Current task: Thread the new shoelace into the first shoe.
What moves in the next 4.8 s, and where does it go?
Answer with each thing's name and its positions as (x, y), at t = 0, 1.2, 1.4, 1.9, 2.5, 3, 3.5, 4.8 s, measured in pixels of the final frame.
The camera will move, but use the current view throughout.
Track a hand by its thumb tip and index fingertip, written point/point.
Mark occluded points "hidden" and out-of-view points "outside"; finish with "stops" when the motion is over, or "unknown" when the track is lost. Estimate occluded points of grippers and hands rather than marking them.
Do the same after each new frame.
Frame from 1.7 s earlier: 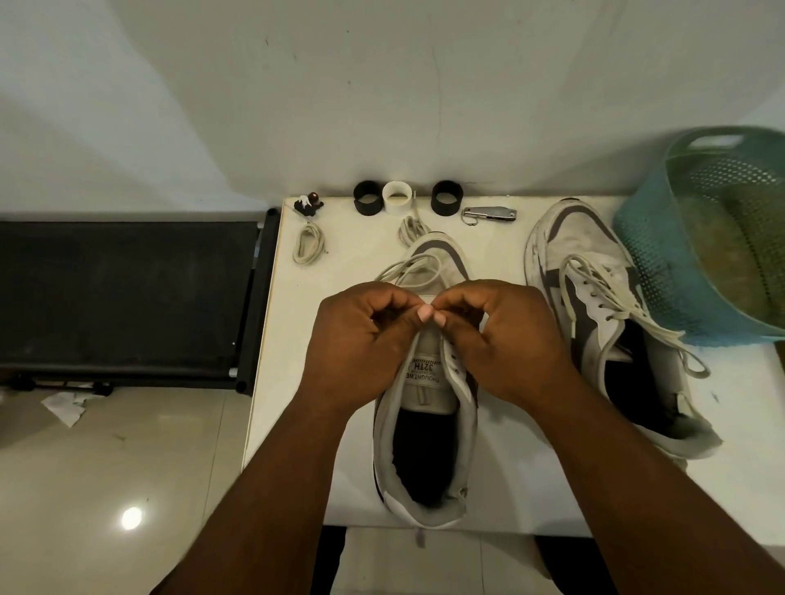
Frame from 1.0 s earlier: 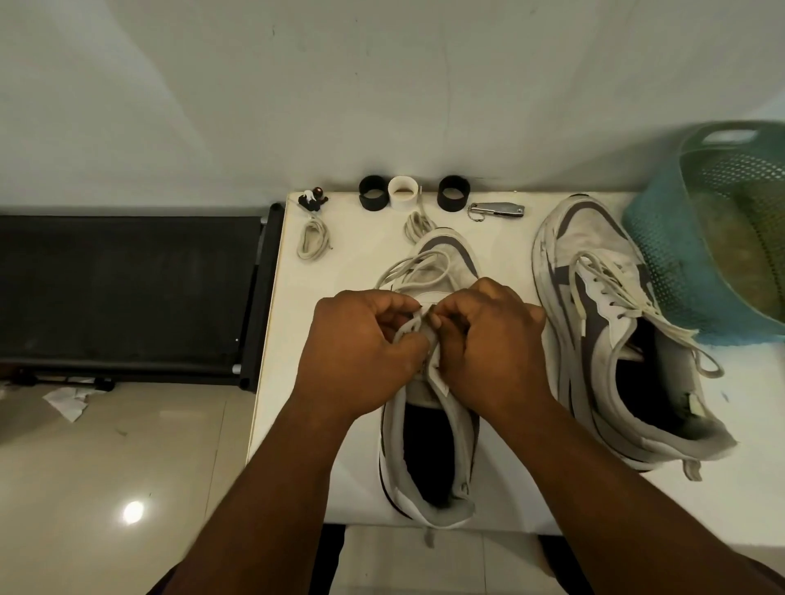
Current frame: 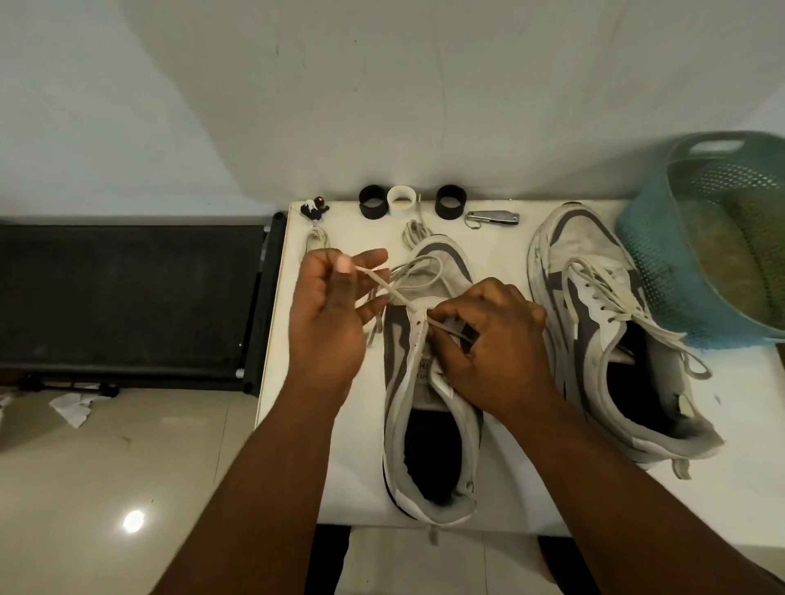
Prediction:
off-white shoelace: (399, 287) (390, 299) (396, 308) (405, 312) (411, 306) (407, 305) (416, 313) (412, 303)
left hand: (347, 260)/(360, 272) (348, 253)/(365, 279) (338, 247)/(351, 289) (402, 318)/(388, 337) (405, 313)/(394, 332) (364, 261)/(388, 284) (367, 292)/(347, 313) (322, 278)/(314, 266)
right hand: (428, 325)/(431, 312) (435, 333)/(447, 294) (438, 333)/(448, 295) (439, 316)/(432, 304) (442, 315)/(441, 265) (465, 296)/(470, 244) (448, 307)/(459, 303) (492, 269)/(499, 264)

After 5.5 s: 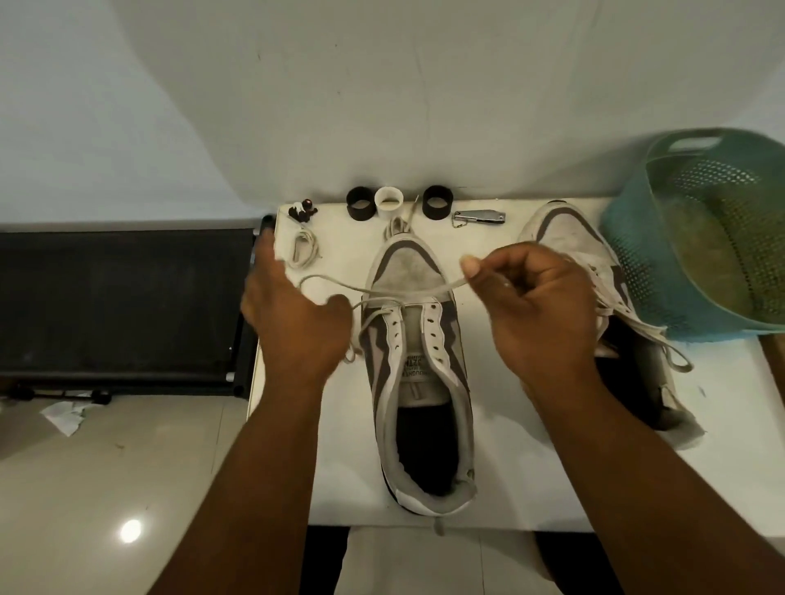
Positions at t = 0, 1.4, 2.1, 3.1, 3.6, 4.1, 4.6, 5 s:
off-white shoelace: (392, 297) (399, 288) (397, 325) (410, 320) (417, 314) (436, 317) (510, 323) (482, 292)
left hand: (337, 292)/(283, 234) (391, 280)/(395, 273) (423, 317)/(428, 315) (423, 310)/(425, 310) (439, 339)/(379, 236) (439, 353)/(375, 243) (436, 347)/(375, 245) (427, 336)/(407, 274)
right hand: (467, 257)/(477, 266) (408, 335)/(430, 299) (442, 312)/(433, 315) (441, 301)/(439, 309) (476, 258)/(475, 264) (539, 221)/(530, 257) (514, 244)/(527, 272) (497, 261)/(495, 292)

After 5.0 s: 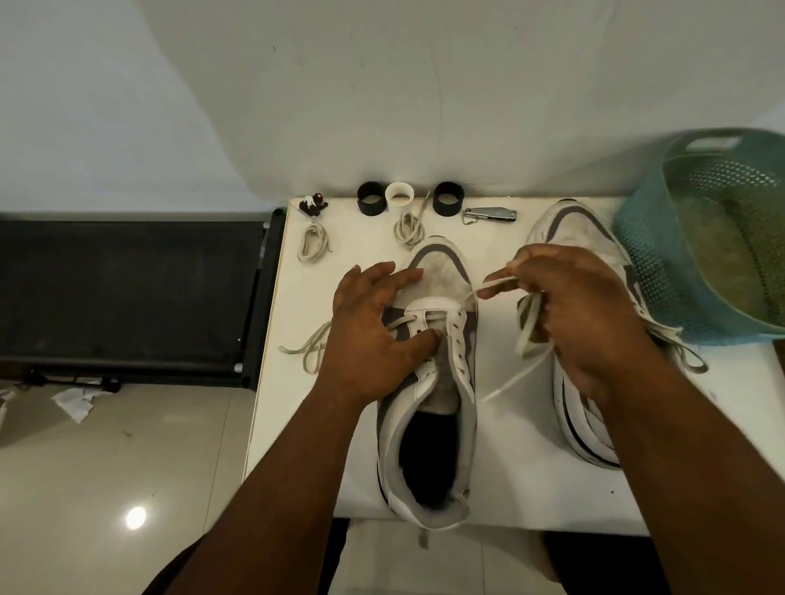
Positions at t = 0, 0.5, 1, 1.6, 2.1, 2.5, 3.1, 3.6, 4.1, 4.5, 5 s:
grey and white sneaker: (429, 382) (430, 379) (441, 404) (429, 492) stops
off-white shoelace: (493, 288) (475, 292) (490, 281) (494, 332) (378, 335) (364, 336) (354, 350) hidden hidden hidden hidden
left hand: (435, 332)/(417, 270) (439, 321)/(423, 275) (452, 294)/(433, 295) (480, 316)/(458, 351) (338, 294)/(337, 290) (317, 333)/(317, 335) (365, 254)/(367, 259) unknown
right hand: (509, 258)/(506, 289) (502, 256)/(506, 294) (530, 255)/(507, 244) (506, 299)/(533, 272) (442, 325)/(440, 340) (414, 327)/(417, 328) (442, 249)/(445, 267) unknown

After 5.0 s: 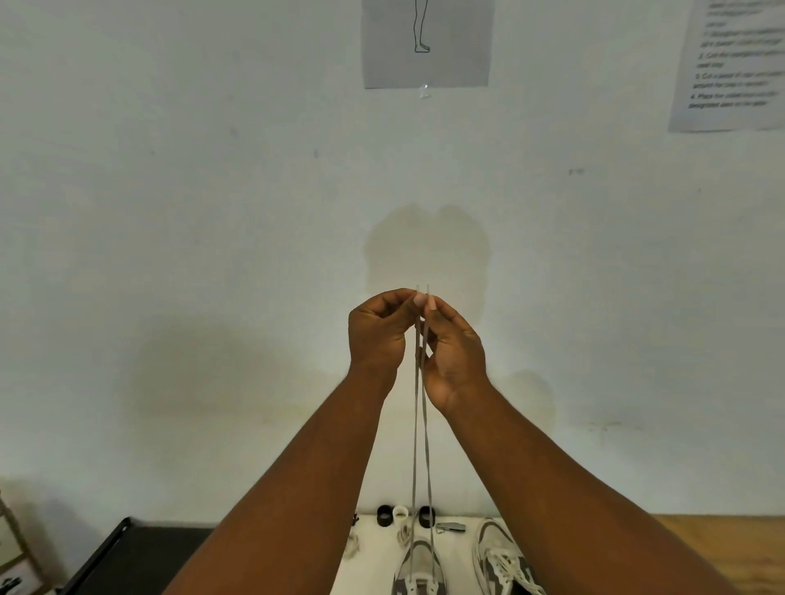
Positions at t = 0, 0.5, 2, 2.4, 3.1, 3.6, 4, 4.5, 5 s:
grey and white sneaker: (420, 573) (420, 573) outside outside outside outside outside stops
off-white shoelace: (421, 429) (422, 427) (422, 580) (425, 581) (415, 584) (416, 580) (397, 579) (394, 562) outside
left hand: (421, 298)/(420, 295) (422, 296)/(415, 289) outside/(410, 572) outside (406, 583)/outside (408, 582)/(411, 583) (379, 545)/(381, 554) (376, 536)/(386, 553) (408, 592)/outside
right hand: (427, 304)/(420, 300) (430, 299)/(423, 294) (431, 590)/(429, 588) (443, 577)/(440, 577) (417, 592)/(418, 590) (414, 591)/(413, 583) outside/(416, 589) outside/(426, 574) outside/(425, 571)

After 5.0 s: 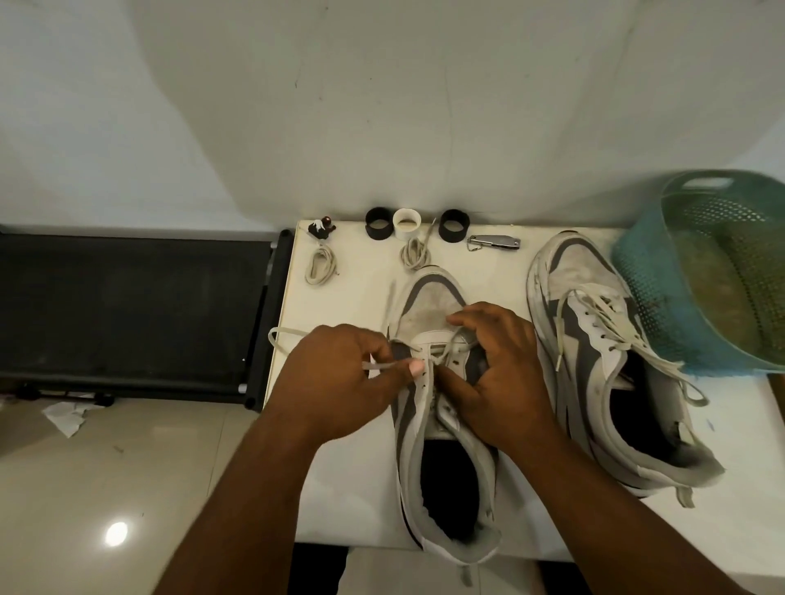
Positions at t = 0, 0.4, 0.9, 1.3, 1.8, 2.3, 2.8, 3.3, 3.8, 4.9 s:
off-white shoelace: (390, 362) (369, 327) (362, 354) (424, 354) (418, 349) (416, 344) (417, 348) (408, 354) (422, 360) (424, 360)
left hand: (417, 359)/(386, 381) (273, 270)/(300, 298) (268, 262)/(293, 287) (445, 366)/(405, 401) (406, 334)/(375, 368) (401, 332)/(388, 318) (446, 345)/(451, 327) (439, 351)/(444, 352) (455, 357)/(462, 358) (459, 356)/(460, 350)
right hand: (433, 366)/(449, 320) (435, 367)/(449, 321) (433, 364)/(447, 327) (450, 362)/(440, 308) (453, 335)/(443, 354) (442, 339)/(431, 345) (456, 337)/(457, 331) (440, 402)/(461, 363) (476, 361)/(467, 362) (478, 357)/(471, 361)

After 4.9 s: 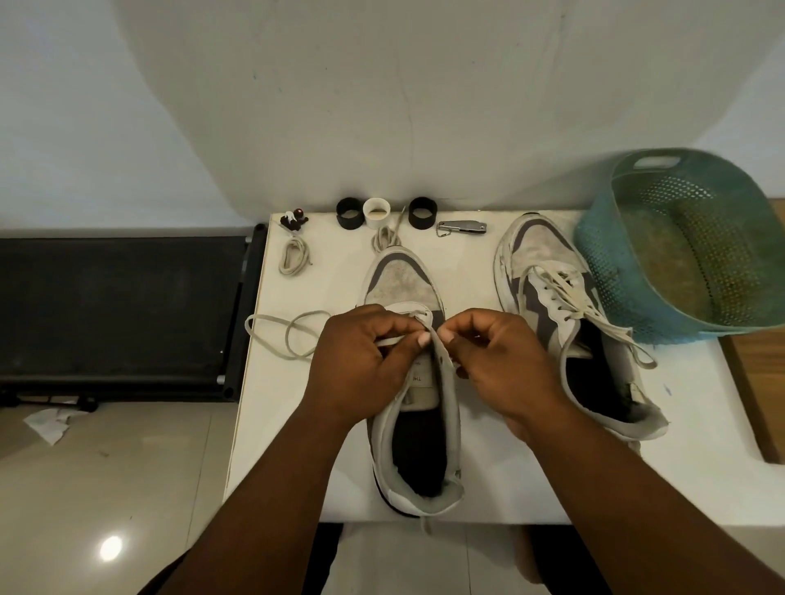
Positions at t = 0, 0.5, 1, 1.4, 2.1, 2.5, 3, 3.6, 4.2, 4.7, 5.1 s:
off-white shoelace: (391, 337) (398, 338) (398, 340) (397, 338) (454, 321) (450, 334) (451, 320) (426, 314) (404, 335) stops
left hand: (424, 332)/(425, 326) (424, 346)/(396, 273) (417, 345)/(391, 270) (417, 346)/(391, 270) (408, 311)/(407, 285) (462, 352)/(445, 344) (449, 321)/(450, 313) (416, 296)/(420, 288) (404, 372)/(401, 347) (391, 356)/(398, 349) (398, 354)/(401, 349)
right hand: (443, 333)/(436, 336) (438, 335)/(454, 361) (436, 349)/(459, 371) (433, 351)/(454, 367) (507, 283)/(518, 212) (558, 265)/(498, 217) (491, 293)/(486, 227) (433, 309)/(425, 300) (418, 350)/(409, 346) (411, 358)/(407, 363) (408, 354)/(404, 359)

